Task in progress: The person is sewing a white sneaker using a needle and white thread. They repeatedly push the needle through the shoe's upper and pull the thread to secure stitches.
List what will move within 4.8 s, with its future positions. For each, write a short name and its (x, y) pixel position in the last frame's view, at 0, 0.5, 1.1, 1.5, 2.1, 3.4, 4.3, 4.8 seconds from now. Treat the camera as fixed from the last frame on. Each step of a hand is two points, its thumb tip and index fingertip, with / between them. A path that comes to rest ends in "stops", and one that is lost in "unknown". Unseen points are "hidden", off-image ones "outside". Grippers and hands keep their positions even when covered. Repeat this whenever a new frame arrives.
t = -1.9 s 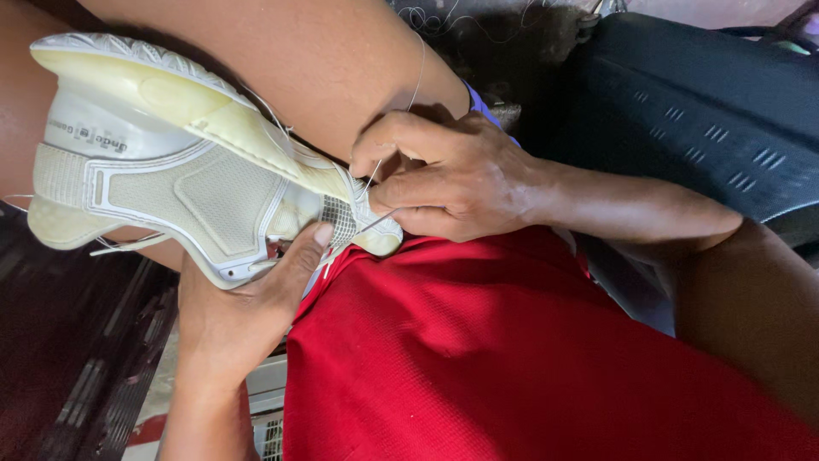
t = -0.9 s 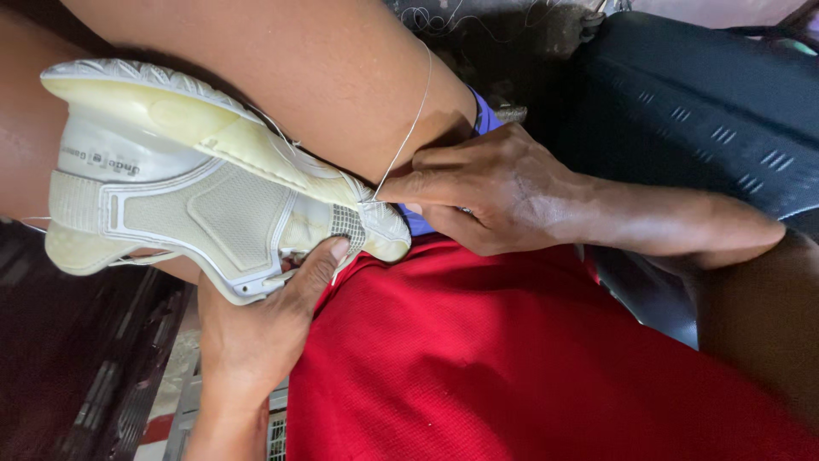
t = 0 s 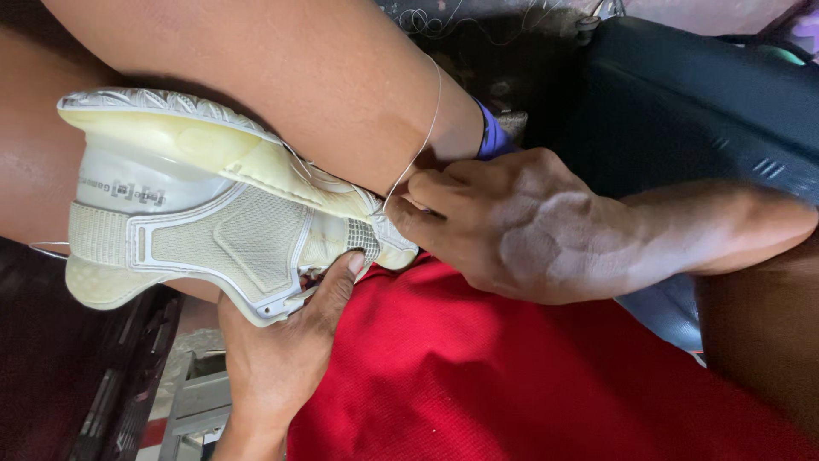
white sneaker: (228, 214) (227, 210) (226, 206) (226, 215) (273, 203) (270, 203) (245, 214) (236, 206)
sewing awl needle: hidden hidden hidden hidden (405, 208) (430, 199) (405, 223) hidden
white thread: (420, 151) (420, 151) (420, 151) (301, 185) (121, 236) (133, 268) (450, 133) (442, 127)
left hand: (355, 261)/(336, 251) (354, 264)/(335, 248) (354, 265)/(332, 254) (113, 346)/(105, 326) (156, 306)/(130, 314) (174, 360)/(158, 351) (205, 293)/(217, 284) (292, 270)/(288, 243)
right hand: (443, 234)/(389, 197) (432, 209)/(386, 206) (402, 231)/(381, 213) (394, 225)/(402, 210) (399, 221)/(402, 205) (402, 220)/(407, 202) (405, 233)/(408, 220) (407, 232)/(404, 219)

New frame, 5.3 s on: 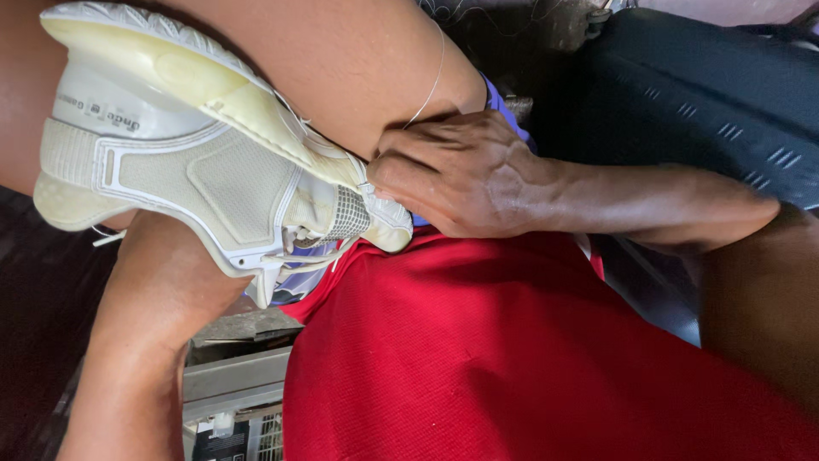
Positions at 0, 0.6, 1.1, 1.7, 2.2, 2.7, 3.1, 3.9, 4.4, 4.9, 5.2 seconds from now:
white sneaker: (211, 154) (206, 155) (204, 156) (203, 156) (207, 160) (208, 158) (226, 181) (228, 176) (222, 163) (228, 169) (227, 169)
white thread: (429, 96) (424, 93) (419, 107) (422, 97) (421, 106) (428, 107) (157, 264) (412, 114) (158, 272) (134, 311) (427, 109)
left hand: (279, 212)/(272, 188) (281, 215)/(271, 183) (269, 230)/(270, 205) (276, 217)/(261, 187) (284, 214)/(273, 192) (261, 224)/(248, 206) (100, 289)/(96, 286) (215, 295)/(209, 287) (189, 248)/(179, 224) (98, 321)/(120, 312) (196, 245)/(198, 235)
right hand: (388, 197)/(385, 184) (394, 204)/(371, 182) (410, 204)/(384, 179) (413, 198)/(398, 183) (397, 190)/(389, 183) (394, 196)/(397, 185) (395, 201)/(398, 187) (391, 198)/(391, 182) (387, 205)/(389, 187) stops

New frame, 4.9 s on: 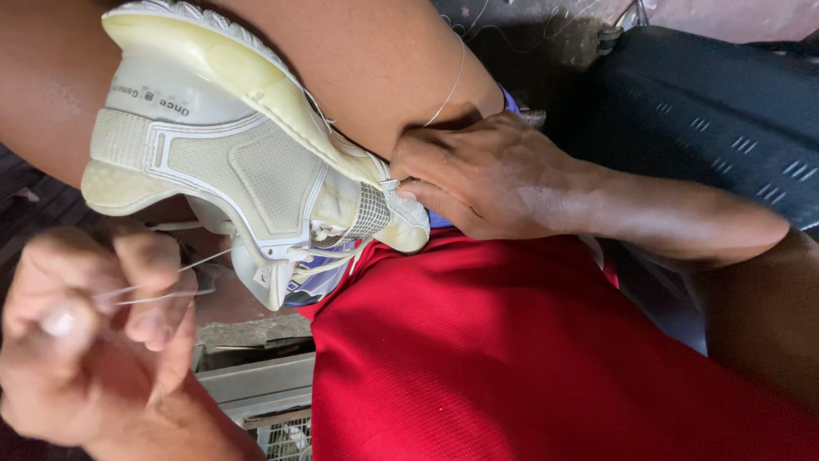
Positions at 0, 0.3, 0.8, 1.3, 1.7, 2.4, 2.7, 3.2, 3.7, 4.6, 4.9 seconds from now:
white sneaker: (253, 154) (251, 156) (241, 149) (232, 146) (233, 143) (228, 151) (221, 157) (224, 155) (236, 139) stops
sewing awl needle: (397, 179) (395, 180) hidden hidden hidden (411, 160) (460, 111) (444, 164) (436, 180) (424, 164) (471, 150)
white thread: (166, 282) (445, 98) (446, 96) (439, 95) (432, 100) (390, 155) (398, 150) (399, 159) (406, 160) (405, 180) (412, 219)
left hand: (135, 288)/(154, 282) (222, 227)/(224, 219) (294, 215)/(285, 198) (300, 208)/(287, 175) (296, 204)/(288, 179) (290, 221)/(282, 189) (255, 228)/(250, 202) (400, 203)/(387, 186) (369, 201)/(361, 176) (365, 214)/(339, 133) (422, 217)/(367, 111)
right hand: (404, 197)/(405, 178) (402, 194)/(405, 177) (401, 191)/(407, 175) (404, 197)/(407, 181) (425, 194)/(414, 176) (392, 194)/(443, 143) (430, 146)/(488, 100) (435, 199)/(458, 147) (432, 221)/(450, 166) (432, 157)/(442, 147) (440, 199)/(448, 186)

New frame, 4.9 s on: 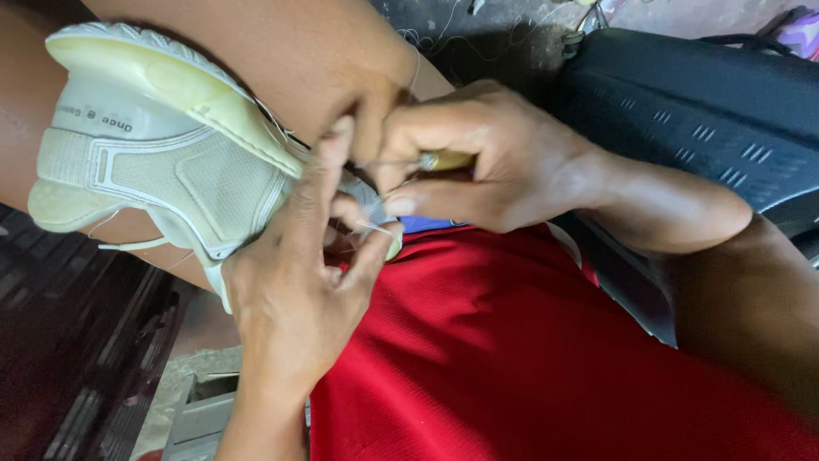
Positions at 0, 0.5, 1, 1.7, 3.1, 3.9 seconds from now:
white sneaker: (195, 156) (195, 156) (195, 156) (223, 184) (230, 178) (238, 177)
sewing awl needle: (429, 160) hidden hidden (395, 205) hidden (447, 173)
white thread: (376, 227) (412, 119) (382, 158) (396, 208) (386, 173) (402, 188)
left hand: (389, 225)/(325, 126) (420, 248)/(270, 118) (417, 237)/(268, 107) (253, 259)/(239, 262) (259, 243)/(242, 240) (277, 248)/(247, 244)
right hand: (403, 207)/(409, 194) (500, 41)/(500, 22) (449, 159)/(416, 122) (373, 258)/(352, 177) (425, 241)/(373, 129) (428, 186)/(431, 167)

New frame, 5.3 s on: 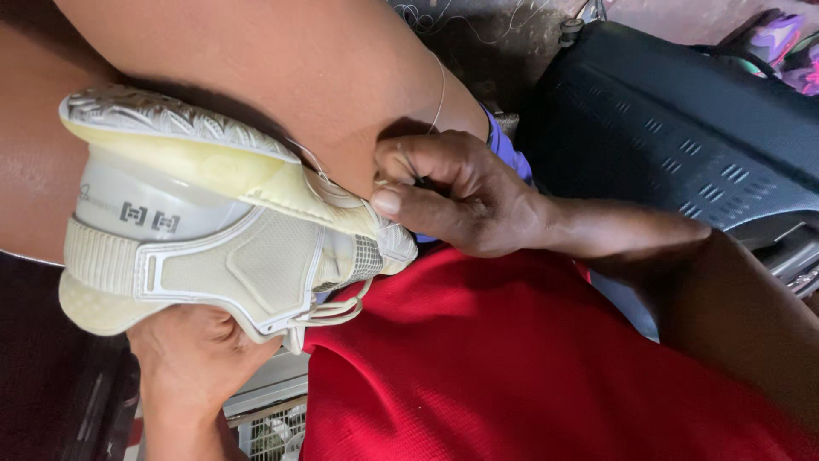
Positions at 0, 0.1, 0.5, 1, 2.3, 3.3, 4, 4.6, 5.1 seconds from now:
white sneaker: (230, 228) (231, 234) (228, 243) (238, 229) (241, 217) (249, 223) (242, 205) (243, 218) (246, 221)
sewing awl needle: (422, 179) (420, 169) (447, 144) (483, 141) (363, 174) (491, 102) (405, 215) (398, 219) (397, 217)
white thread: (438, 113) (441, 106) (399, 224) (404, 224) (427, 114) (425, 187) (449, 138) stops
left hand: (298, 302)/(272, 261) (296, 302)/(272, 258) (290, 301)/(273, 254) (281, 353)/(246, 265) (260, 294)/(239, 314) (86, 360)/(85, 350) (309, 265)/(303, 259) (335, 265)/(325, 248) (329, 268)/(324, 248)
right hand: (380, 205)/(431, 205) (384, 198)/(438, 201) (424, 165)/(462, 190) (499, 142)/(466, 177) (347, 209)/(375, 229) (462, 117)/(471, 124) (439, 217)/(402, 210) (443, 219)/(402, 211) (449, 222)/(399, 203)

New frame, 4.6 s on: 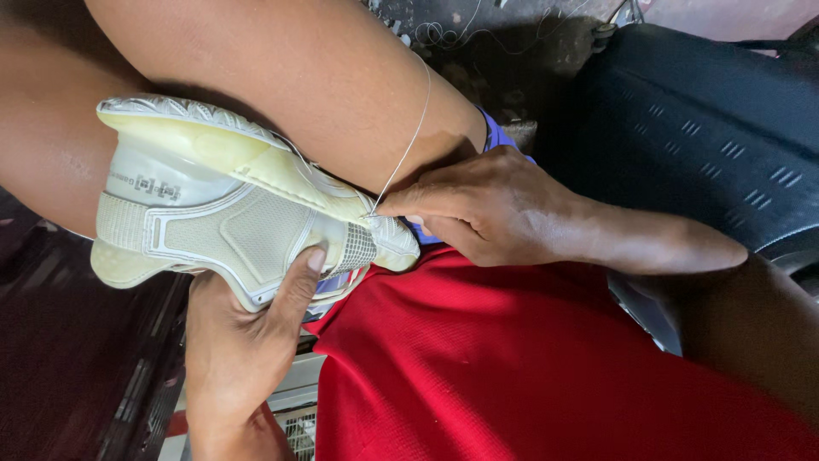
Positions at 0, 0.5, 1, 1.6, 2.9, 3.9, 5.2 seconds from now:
white sneaker: (243, 211) (246, 214) (246, 214) (238, 221) (231, 216) (273, 206) (236, 207)
sewing awl needle: (381, 215) (380, 214) hidden hidden (391, 207) (421, 194) (410, 213)
white thread: (408, 147) (408, 147) (408, 147) (408, 147) (425, 118) (136, 278) (429, 118)
left hand: (317, 254)/(311, 239) (311, 257)/(311, 240) (312, 258)/(309, 240) (312, 254)/(314, 252) (234, 285)/(218, 287) (104, 354)/(102, 342) (238, 259)/(239, 266)
right hand: (425, 217)/(385, 208) (431, 219)/(383, 200) (408, 215)/(376, 207) (401, 223)/(383, 199) (388, 221)/(392, 206) (393, 217)/(396, 203) (392, 226)/(391, 212)

